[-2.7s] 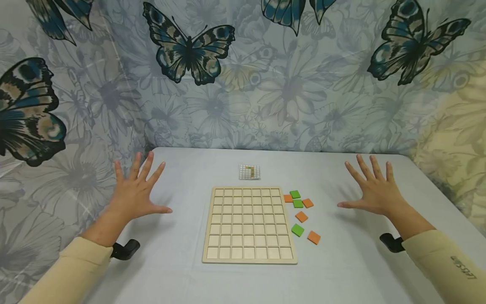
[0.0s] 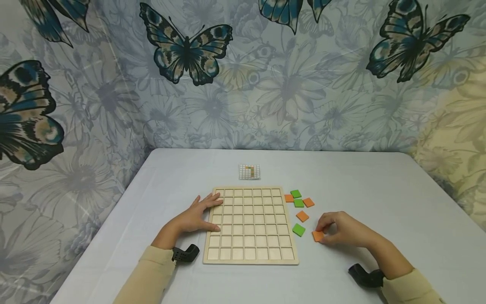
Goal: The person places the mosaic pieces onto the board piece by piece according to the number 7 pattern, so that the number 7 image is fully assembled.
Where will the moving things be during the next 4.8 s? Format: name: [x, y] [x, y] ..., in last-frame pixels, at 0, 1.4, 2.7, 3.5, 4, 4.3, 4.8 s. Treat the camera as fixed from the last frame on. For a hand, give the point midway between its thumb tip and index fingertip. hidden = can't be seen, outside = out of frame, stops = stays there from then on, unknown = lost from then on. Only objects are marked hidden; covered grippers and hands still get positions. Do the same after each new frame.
orange square mosaic tile: [318, 236] [276, 207] [240, 197] [238, 199] stops
right hand: [324, 238] [281, 209] [244, 199] [243, 200] [243, 200] [245, 200] [259, 198]

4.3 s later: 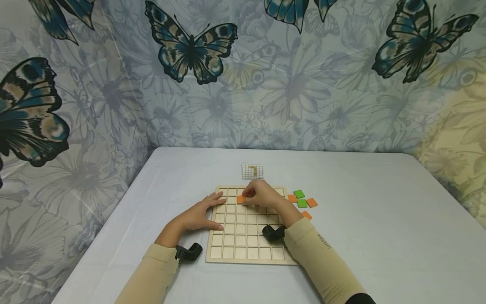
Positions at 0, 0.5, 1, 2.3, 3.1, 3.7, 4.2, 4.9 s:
green square mosaic tile: [301, 230] [301, 230] [301, 230] [301, 229] [302, 229] [299, 223] [287, 214] [268, 205]
right hand: [248, 200] [262, 198] [278, 206] [311, 231] [311, 233] [308, 226] [295, 216] [277, 206]

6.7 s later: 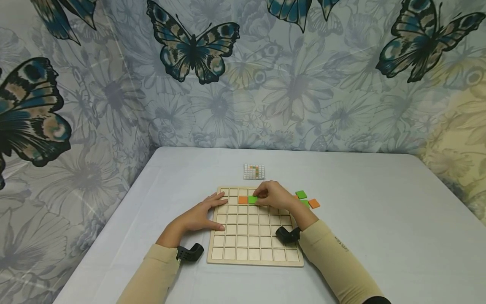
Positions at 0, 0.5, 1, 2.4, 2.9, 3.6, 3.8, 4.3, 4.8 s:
right hand: [260, 201] [260, 201] [269, 200] [307, 215] [313, 219] [315, 220] [315, 221] [313, 218] [310, 215]

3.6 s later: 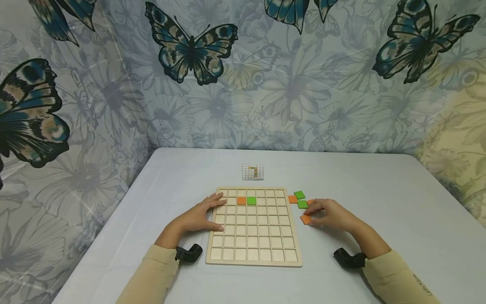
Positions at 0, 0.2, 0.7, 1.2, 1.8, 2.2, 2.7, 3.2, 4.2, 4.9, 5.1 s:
orange square mosaic tile: [306, 220] [306, 219] [305, 217] [301, 213] [291, 206] [284, 204] [275, 202] [268, 198] [261, 199] stops
right hand: [313, 220] [314, 221] [312, 218] [308, 215] [298, 208] [292, 206] [282, 202] [274, 200] [268, 201] stops

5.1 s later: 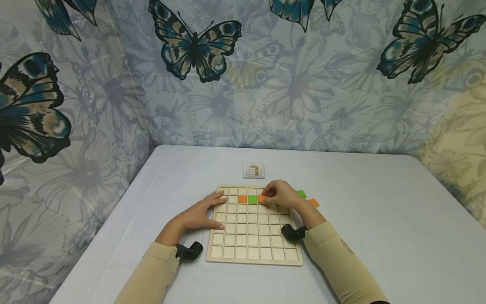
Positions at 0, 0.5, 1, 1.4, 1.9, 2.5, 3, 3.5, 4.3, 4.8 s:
green square mosaic tile: [303, 204] [303, 204] [303, 204] [303, 204] [303, 204] [303, 204] [304, 204] [304, 204] [300, 202] [292, 203]
right hand: [269, 200] [269, 200] [278, 199] [286, 201] [299, 200] [309, 203] [311, 205] [311, 205] [309, 204] [299, 203]

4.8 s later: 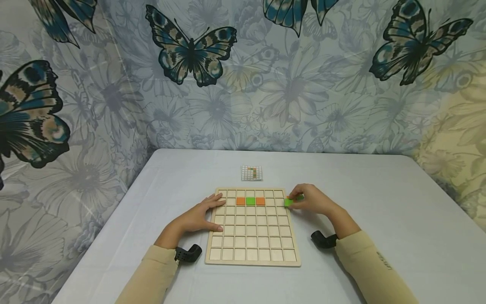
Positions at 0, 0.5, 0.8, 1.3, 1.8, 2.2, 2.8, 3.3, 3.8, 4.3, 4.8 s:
green square mosaic tile: [289, 203] [279, 204] [273, 205] [270, 206] [264, 207] [261, 208] stops
right hand: [296, 204] [286, 205] [280, 206] [277, 207] [271, 208] [268, 210] [267, 211] [272, 207] [293, 200] [309, 200] [316, 204]

